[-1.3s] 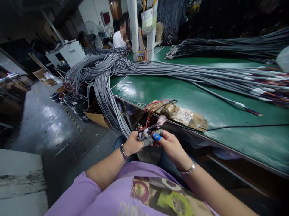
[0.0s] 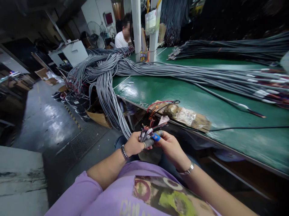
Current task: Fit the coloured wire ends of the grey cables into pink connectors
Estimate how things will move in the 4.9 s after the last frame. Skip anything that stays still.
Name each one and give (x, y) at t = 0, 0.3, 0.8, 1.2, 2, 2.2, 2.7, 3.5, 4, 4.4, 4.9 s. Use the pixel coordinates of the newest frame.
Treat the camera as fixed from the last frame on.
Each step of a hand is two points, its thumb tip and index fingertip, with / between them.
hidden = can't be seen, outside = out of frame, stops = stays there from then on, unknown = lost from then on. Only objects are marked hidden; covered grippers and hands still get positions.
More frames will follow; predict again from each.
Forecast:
bunch of grey cables with coloured wire ends: (145, 136) (138, 131) (141, 133) (141, 133) (139, 131) (139, 129) (147, 124) stops
left hand: (157, 142)/(151, 144) (150, 134)/(148, 138) (154, 138)/(150, 142) (154, 137)/(150, 141) (152, 135)/(148, 140) (152, 134)/(149, 139) (162, 132)/(156, 137) (161, 135)/(155, 140) (162, 132)/(156, 136) stops
right hand: (153, 135)/(155, 139) (154, 135)/(156, 141) (151, 132)/(151, 137) (151, 132)/(151, 135) (159, 132)/(155, 134) (170, 124)/(161, 129) (171, 118)/(162, 125) (170, 117)/(160, 121) (167, 119)/(162, 124) (171, 118)/(159, 123) (170, 117)/(160, 121)

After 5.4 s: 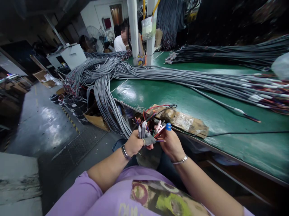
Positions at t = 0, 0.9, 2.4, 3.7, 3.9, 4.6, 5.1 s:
right hand: (168, 124)/(158, 126) (165, 120)/(156, 125) (165, 123)/(157, 126) (168, 123)/(159, 127) (167, 123)/(155, 126) (166, 127)/(156, 132) (159, 137)/(154, 139)

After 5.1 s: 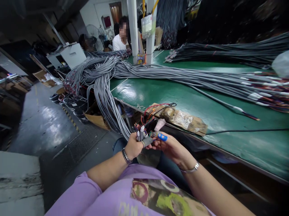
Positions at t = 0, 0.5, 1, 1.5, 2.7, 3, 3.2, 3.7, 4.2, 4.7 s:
left hand: (155, 139)/(150, 144) (156, 141)/(151, 144) (154, 140)/(149, 144) (155, 141)/(150, 144) (154, 140)/(148, 144) (154, 141)/(148, 144) (153, 140)/(148, 144) (153, 142)/(148, 144) stops
right hand: (158, 135)/(154, 138) (155, 139)/(155, 138) (158, 138)/(156, 138) (157, 137)/(156, 141) (161, 138)/(158, 138) (153, 140)/(153, 140) (154, 141)/(154, 140) (154, 141)/(153, 141) (154, 134)/(156, 137) (153, 139)/(153, 135)

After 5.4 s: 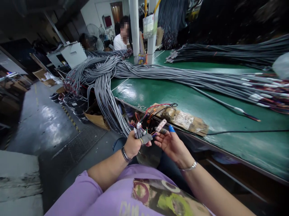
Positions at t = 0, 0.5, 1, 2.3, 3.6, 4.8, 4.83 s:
bunch of grey cables with coloured wire ends: (139, 132) (143, 129) (145, 129) (145, 132) (140, 136) (144, 130) (144, 131)
left hand: (152, 136)/(150, 139) (158, 133)/(155, 138) (159, 134)/(154, 140) (159, 134)/(155, 140) (154, 140)/(150, 144) (159, 136)/(154, 140) (159, 136)/(154, 141)
right hand: (167, 126)/(160, 130) (168, 121)/(159, 126) (168, 119)/(158, 124) (169, 120)/(159, 124) (155, 140)/(156, 143) (167, 121)/(157, 127) (167, 120)/(156, 126)

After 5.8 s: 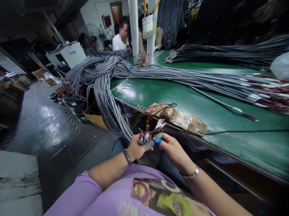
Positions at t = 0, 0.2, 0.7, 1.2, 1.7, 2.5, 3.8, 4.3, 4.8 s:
bunch of grey cables with coloured wire ends: (144, 139) (143, 138) (145, 139) (141, 133) (145, 130) (143, 135) (143, 131) (144, 132) (139, 132)
left hand: (160, 144)/(153, 147) (158, 142)/(152, 147) (159, 147)/(154, 147) (153, 137)/(150, 142) (159, 134)/(154, 140) (157, 139)/(153, 144) (155, 132)/(153, 140) (156, 133)/(153, 141) (151, 132)/(150, 138)
right hand: (154, 139)/(155, 142) (154, 140)/(154, 143) (154, 139)/(154, 141) (167, 125)/(161, 131) (168, 121)/(158, 127) (162, 132)/(157, 137) (166, 118)/(159, 123) (169, 119)/(159, 124) (164, 123)/(160, 127)

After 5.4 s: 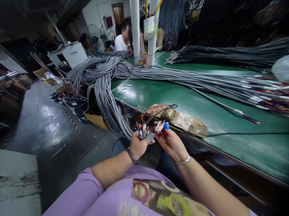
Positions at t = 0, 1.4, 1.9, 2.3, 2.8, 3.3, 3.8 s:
left hand: (154, 133)/(153, 139) (154, 139)/(151, 144) (156, 134)/(152, 140) (158, 135)/(154, 140) (157, 139)/(152, 145) (154, 140)/(151, 146) (155, 134)/(153, 142)
right hand: (165, 122)/(158, 124) (164, 132)/(160, 136) (168, 123)/(159, 128) (166, 120)/(157, 124) (164, 133)/(157, 137) (154, 140)/(155, 143) (167, 120)/(158, 124)

